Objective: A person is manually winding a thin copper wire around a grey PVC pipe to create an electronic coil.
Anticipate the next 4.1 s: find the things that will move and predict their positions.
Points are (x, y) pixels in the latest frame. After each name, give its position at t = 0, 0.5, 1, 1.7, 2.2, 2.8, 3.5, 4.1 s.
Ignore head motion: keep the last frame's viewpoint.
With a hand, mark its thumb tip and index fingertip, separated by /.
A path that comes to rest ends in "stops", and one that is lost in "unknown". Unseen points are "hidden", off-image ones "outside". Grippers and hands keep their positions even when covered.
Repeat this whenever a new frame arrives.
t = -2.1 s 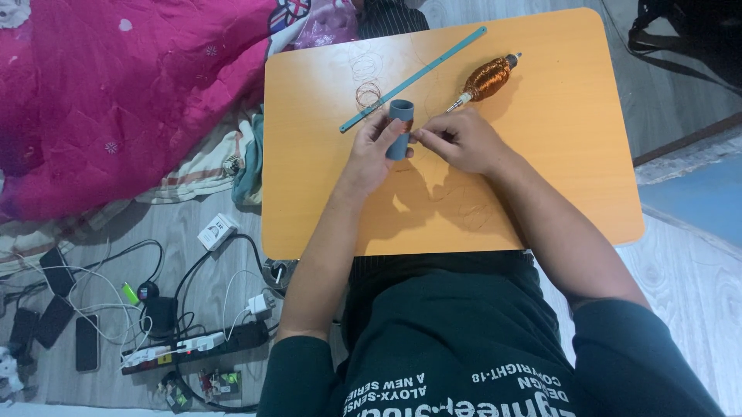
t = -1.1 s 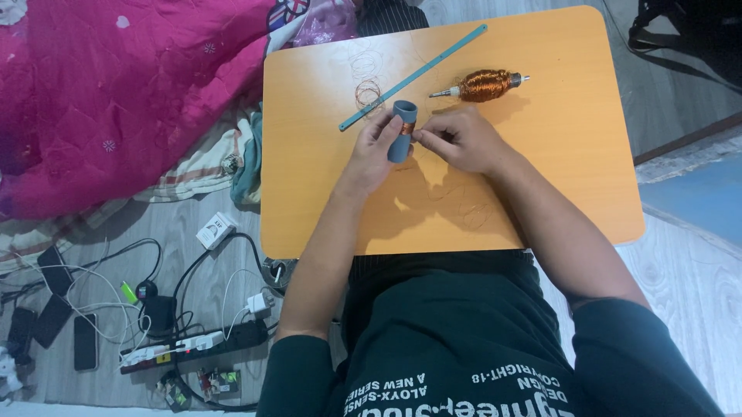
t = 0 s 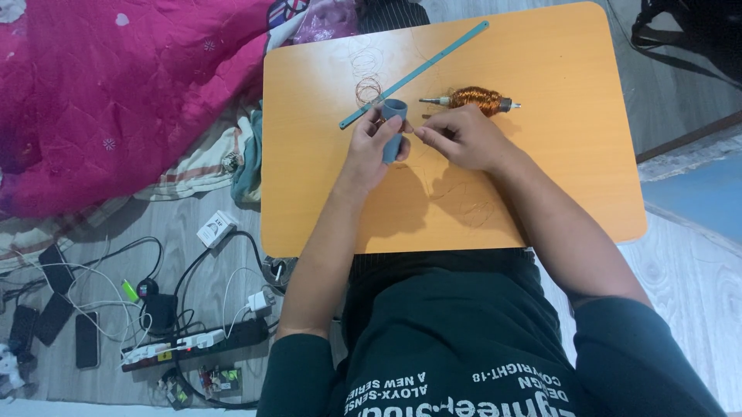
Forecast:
grey PVC pipe with copper winding: (393, 130) (401, 130) (399, 129) (403, 124) (405, 133) (410, 164) (408, 139) (397, 115)
left hand: (398, 118)/(396, 105) (390, 109)/(401, 90) (405, 120)/(400, 90) (407, 118)/(404, 97) (397, 125)/(411, 115) (419, 173)/(417, 143) (422, 145)/(413, 121) (397, 119)/(396, 100)
right hand: (421, 132)/(422, 141) (418, 132)/(419, 141) (419, 131)/(419, 140) (418, 131)/(420, 140) (427, 127)/(430, 138) (432, 129)/(436, 139) (428, 132)/(424, 135) (419, 134)/(403, 131)

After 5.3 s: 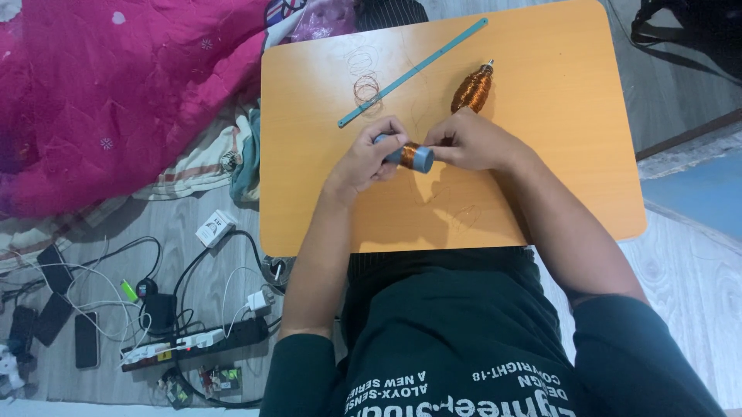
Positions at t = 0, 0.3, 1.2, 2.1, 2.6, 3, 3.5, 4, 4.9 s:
grey PVC pipe with copper winding: (405, 153) (406, 157) (402, 117) (405, 115) (400, 117) (396, 115) (391, 121) (390, 121) (385, 126)
left hand: (406, 137)/(407, 137) (412, 148)/(412, 142) (406, 119)/(399, 105) (393, 112)/(401, 96) (406, 122)/(404, 104) (408, 120)/(408, 116) (396, 114)/(395, 110) (402, 117)/(394, 109) (402, 130)/(403, 109)
right hand: (423, 155)/(427, 158) (423, 154)/(426, 155) (421, 132)/(408, 129) (417, 133)/(409, 130) (415, 137)/(407, 137) (414, 134)/(404, 132) (416, 134)/(417, 121) (419, 137)/(422, 124) (414, 120)/(410, 121)

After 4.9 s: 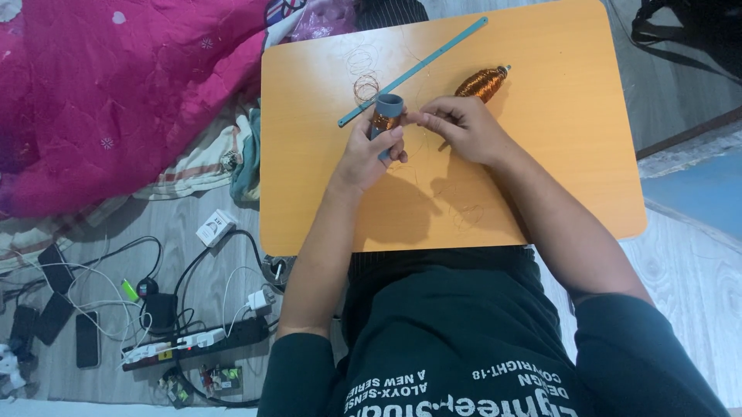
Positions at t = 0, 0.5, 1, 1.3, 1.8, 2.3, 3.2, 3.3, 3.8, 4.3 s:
grey PVC pipe with copper winding: (385, 125) (377, 121) (369, 120) (368, 119) (364, 120) (360, 119) (363, 118) (363, 117) (339, 111) (319, 105)
spool of copper wire: (480, 87) (480, 87) (480, 87) (480, 87) (480, 87) (480, 87) (490, 82) (492, 82) (492, 127) (491, 132)
left hand: (402, 129)/(403, 108) (392, 120)/(396, 106) (386, 115)/(388, 109) (386, 114)/(389, 115) (380, 111)/(384, 118) (377, 111)/(377, 113) (381, 110)/(380, 117) (381, 108)/(380, 114) (354, 99)/(351, 101) (324, 93)/(331, 86)
right hand: (414, 119)/(410, 121) (415, 127)/(413, 125) (421, 123)/(421, 124) (425, 124)/(422, 121) (425, 129)/(424, 111) (443, 104)/(438, 103) (472, 100)/(473, 71) (475, 101)/(472, 74) (492, 148)/(467, 123) (484, 161)/(469, 138)

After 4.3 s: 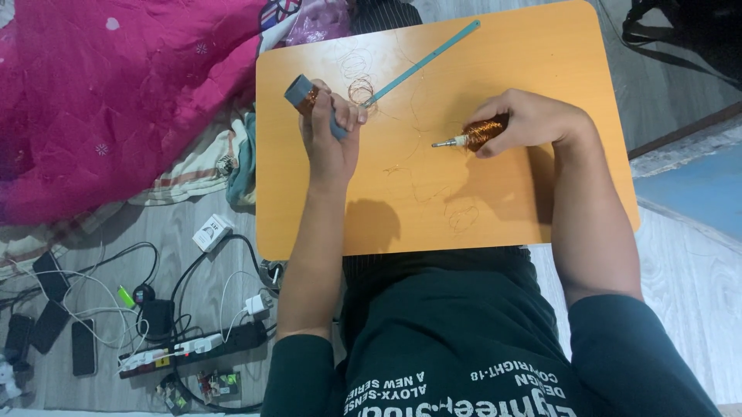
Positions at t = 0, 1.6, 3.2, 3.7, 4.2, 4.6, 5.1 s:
grey PVC pipe with copper winding: (315, 107) (182, 79) hidden hidden hidden (200, 104) (412, 111)
spool of copper wire: (487, 132) (553, 66) (545, 101) (555, 81) (576, 43) (575, 43) (569, 46)
left hand: (320, 95)/(327, 88) (182, 62)/(185, 54) unknown
right hand: (480, 161)/(465, 138) (525, 89)/(525, 69) (528, 130)/(516, 97) (534, 108)/(533, 71) (543, 63)/(561, 31) (543, 56)/(571, 29) (539, 56)/(571, 29)

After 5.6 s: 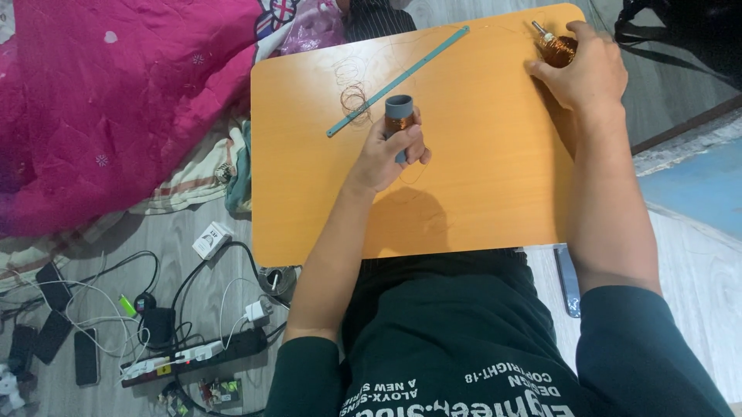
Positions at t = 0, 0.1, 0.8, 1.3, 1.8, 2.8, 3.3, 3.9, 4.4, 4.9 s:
grey PVC pipe with copper winding: (399, 126) (399, 126) (401, 91) (388, 94) (397, 110) (416, 114) (405, 92) (423, 110) (429, 120) (432, 128)
left hand: (420, 129)/(419, 124) (419, 129)/(419, 124) (429, 90)/(423, 89) (412, 90)/(409, 87) (391, 94)/(415, 90) (403, 121)/(402, 97) (413, 111)/(387, 92) (426, 122)/(417, 92) (432, 133)/(426, 100) (434, 136)/(429, 110)
right hand: (529, 66)/(571, 27) (528, 64)/(572, 23) (441, 113)/(421, 99) (457, 87)/(453, 101) (451, 86)/(452, 92) (450, 95)/(449, 100) (434, 118)/(437, 121) (441, 112)/(434, 116) stops

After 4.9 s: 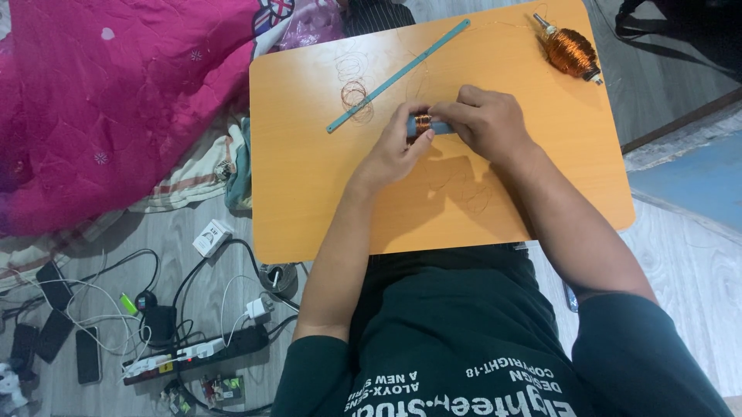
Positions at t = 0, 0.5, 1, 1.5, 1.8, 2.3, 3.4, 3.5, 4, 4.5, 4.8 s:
grey PVC pipe with copper winding: (431, 125) (435, 130) (438, 135) (436, 123) (419, 104) (419, 105) (443, 134) (442, 133) (420, 101) (406, 95) (420, 107)
left hand: (433, 133)/(428, 106) (442, 143)/(429, 114) (438, 149)/(432, 121) (433, 143)/(424, 107) (421, 122)/(401, 98) (423, 120)/(406, 92) (439, 147)/(440, 120) (437, 146)/(436, 118) (423, 121)/(406, 94) (410, 112)/(394, 86) (422, 125)/(414, 93)
right hand: (443, 106)/(433, 112) (443, 107)/(437, 107) (443, 105)/(439, 105) (449, 103)/(440, 97) (435, 125)/(435, 126) (443, 118)/(441, 124) (449, 101)/(443, 100) (446, 104)/(441, 103) (430, 122)/(433, 128) (438, 128)/(426, 122) (444, 112)/(435, 110)

